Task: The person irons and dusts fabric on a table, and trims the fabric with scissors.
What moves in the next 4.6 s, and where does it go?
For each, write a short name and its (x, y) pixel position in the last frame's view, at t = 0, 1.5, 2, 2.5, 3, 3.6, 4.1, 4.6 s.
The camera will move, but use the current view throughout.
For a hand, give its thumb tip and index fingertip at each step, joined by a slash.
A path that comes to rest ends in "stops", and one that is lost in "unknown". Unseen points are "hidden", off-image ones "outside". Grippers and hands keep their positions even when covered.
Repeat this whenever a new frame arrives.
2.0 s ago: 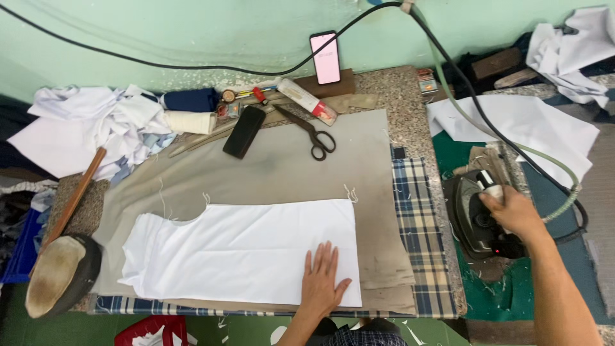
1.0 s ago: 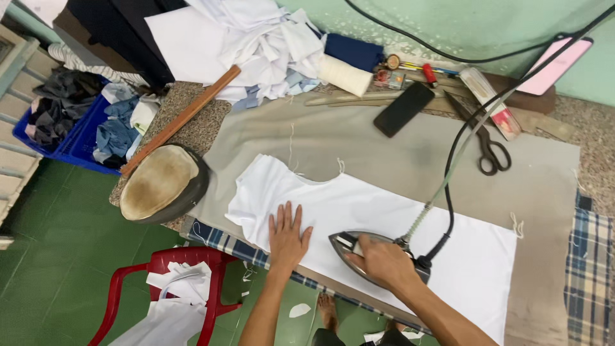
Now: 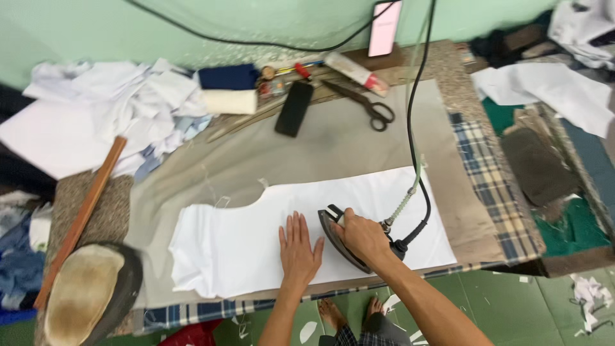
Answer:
steam iron: (352, 239) (436, 214) (435, 209) (434, 182) (442, 222) (451, 245) stops
left hand: (323, 238)/(303, 215) (415, 165)/(426, 151) (414, 156)/(419, 158) (389, 177)/(381, 156) (351, 237)/(331, 217) (280, 259)/(261, 240) stops
right hand: (335, 226)/(350, 225) (430, 201)/(447, 204) (430, 198)/(447, 199) (427, 166)/(443, 173) (431, 200)/(444, 205) (445, 215)/(459, 225) (450, 216)/(462, 225) (446, 218)/(457, 221)

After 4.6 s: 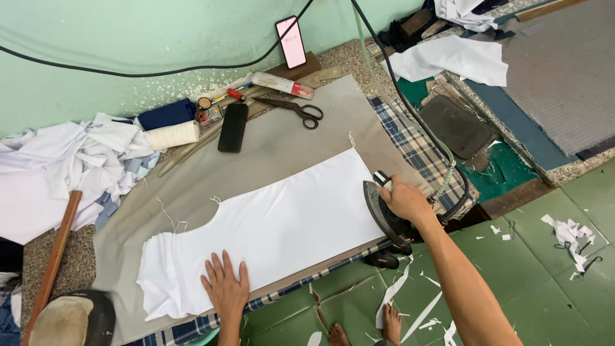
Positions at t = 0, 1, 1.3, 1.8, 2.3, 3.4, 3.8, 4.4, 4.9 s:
steam iron: (390, 211) (365, 159) (367, 162) (289, 243) (199, 244) (248, 225) (281, 195) (283, 194) (281, 199)
black rectangular pressing block: (233, 128) (233, 128) (233, 128) (233, 128) (233, 128) (233, 128) (233, 128) (236, 124) (196, 230)
left hand: (242, 264)/(223, 252) (406, 222)/(378, 201) (393, 219)/(371, 201) (226, 265)/(204, 257) (203, 269)/(182, 265) (212, 268)/(189, 262) (211, 265)/(185, 258) (246, 142)/(229, 129) (204, 241)/(205, 221)
right hand: (380, 188)/(393, 189) (350, 144)/(366, 145) (351, 144)/(365, 143) (275, 242)/(276, 226) (185, 238)/(204, 229) (232, 213)/(250, 211) (261, 181)/(280, 183) (262, 191)/(279, 186) (262, 191)/(280, 187)

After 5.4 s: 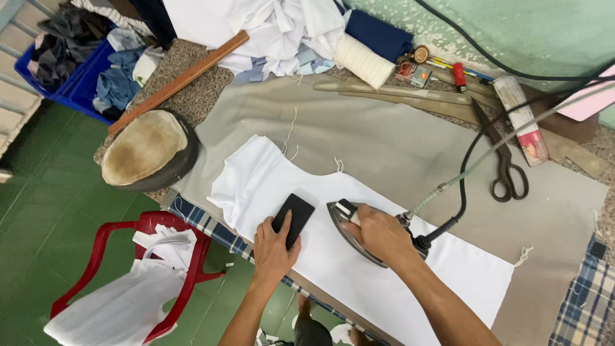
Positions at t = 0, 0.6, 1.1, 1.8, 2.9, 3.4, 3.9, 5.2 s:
steam iron: (367, 234) (340, 180) (338, 179) (340, 174) (479, 256) (517, 276) outside (346, 246)
black rectangular pressing block: (291, 220) (279, 204) (281, 205) (285, 203) (407, 210) (422, 224) (503, 256) (304, 189)
left hand: (298, 237)/(289, 211) (293, 219)/(276, 198) (293, 219)/(279, 198) (297, 218)/(291, 192) (399, 229)/(423, 214) (410, 239)/(437, 225) (491, 273)/(516, 260) (305, 197)/(308, 184)
right hand: (344, 224)/(366, 219) (324, 173)/(345, 169) (322, 165)/(341, 163) (323, 162)/(341, 164) (479, 234)/(489, 251) (517, 251)/(524, 266) (593, 341)/outside (328, 226)/(344, 233)

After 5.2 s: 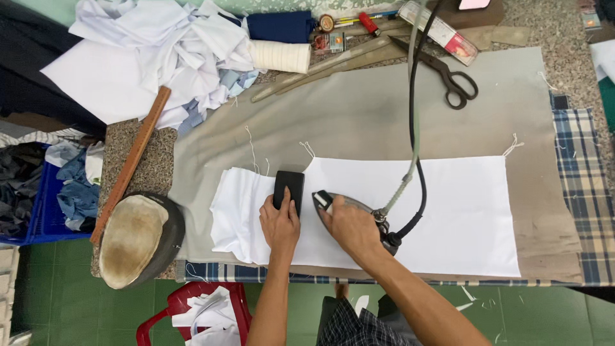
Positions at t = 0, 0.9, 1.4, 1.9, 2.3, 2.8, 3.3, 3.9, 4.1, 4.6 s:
steam iron: (348, 223) (519, 229) (515, 233) (526, 271) (528, 269) (497, 185) (495, 160) (575, 171) (575, 168) (365, 223)
black rectangular pressing block: (287, 195) (442, 213) (364, 217) (363, 217) (373, 218) (503, 240) (505, 226) (483, 185) (424, 209) (272, 228)
left hand: (292, 202)/(289, 190) (452, 233)/(446, 209) (375, 232)/(364, 212) (378, 231)/(360, 209) (385, 235)/(369, 212) (523, 256)/(501, 234) (528, 239)/(500, 220) (503, 195)/(486, 173) (441, 215)/(428, 195) (290, 229)/(269, 221)
right hand: (323, 215)/(340, 213) (506, 207)/(527, 214) (508, 206)/(524, 214) (519, 243)/(539, 249) (511, 245)/(532, 248) (474, 171)/(495, 165) (471, 151)/(489, 141) (555, 151)/(569, 142) (561, 149)/(568, 145) (351, 219)/(356, 203)

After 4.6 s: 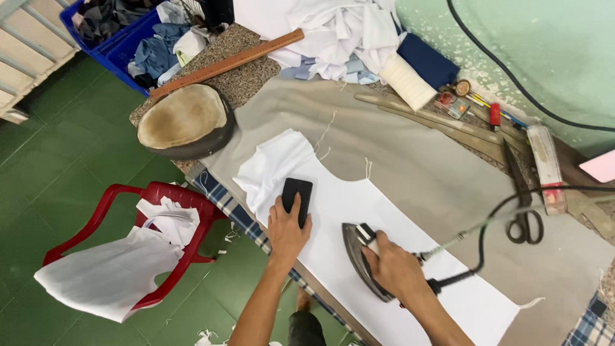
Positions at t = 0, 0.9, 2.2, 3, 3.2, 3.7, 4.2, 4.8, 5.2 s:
steam iron: (375, 262) (348, 180) (443, 334) outside outside outside outside stops
black rectangular pressing block: (295, 202) (306, 202) (326, 222) (413, 282) outside outside outside stops
large tailor's scissors: (521, 195) (521, 195) (521, 195) (521, 195) (521, 195) (521, 195) (521, 195) outside outside
left hand: (308, 215)/(298, 195) (312, 223)/(308, 196) (325, 238)/(327, 216) (402, 304)/(411, 276) outside/(471, 341) outside (444, 320)/(438, 286) (423, 316)/(413, 283) (461, 342)/(454, 307)
right hand: (367, 249)/(379, 241) (341, 164)/(363, 169) (395, 314)/(410, 307) outside outside outside (543, 295)/(543, 270) outside outside

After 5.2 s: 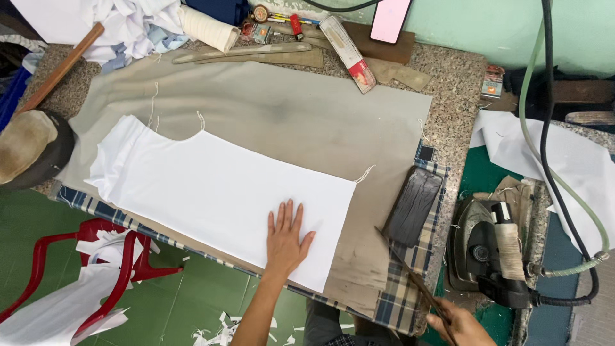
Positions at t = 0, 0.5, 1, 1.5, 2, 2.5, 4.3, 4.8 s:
large tailor's scissors: (419, 284) (395, 252) (387, 244) (389, 232) (380, 216) (252, 152) hidden (398, 191)
white thread tail: (365, 174) (365, 174) (365, 174) (365, 174) (365, 174) (365, 174) (404, 164) (409, 156)
left hand: (313, 232)/(300, 205) (324, 231)/(315, 203) (346, 220)/(339, 192) (346, 219)/(339, 191) (319, 213)/(307, 184) (213, 162)/(200, 145) (391, 172)/(389, 167) (265, 308)/(264, 308)
right hand: (429, 309)/(428, 297) (403, 282)/(393, 279) (394, 271)/(390, 280) (391, 258)/(397, 261) (389, 237)/(385, 245) (278, 170)/(296, 174) unknown

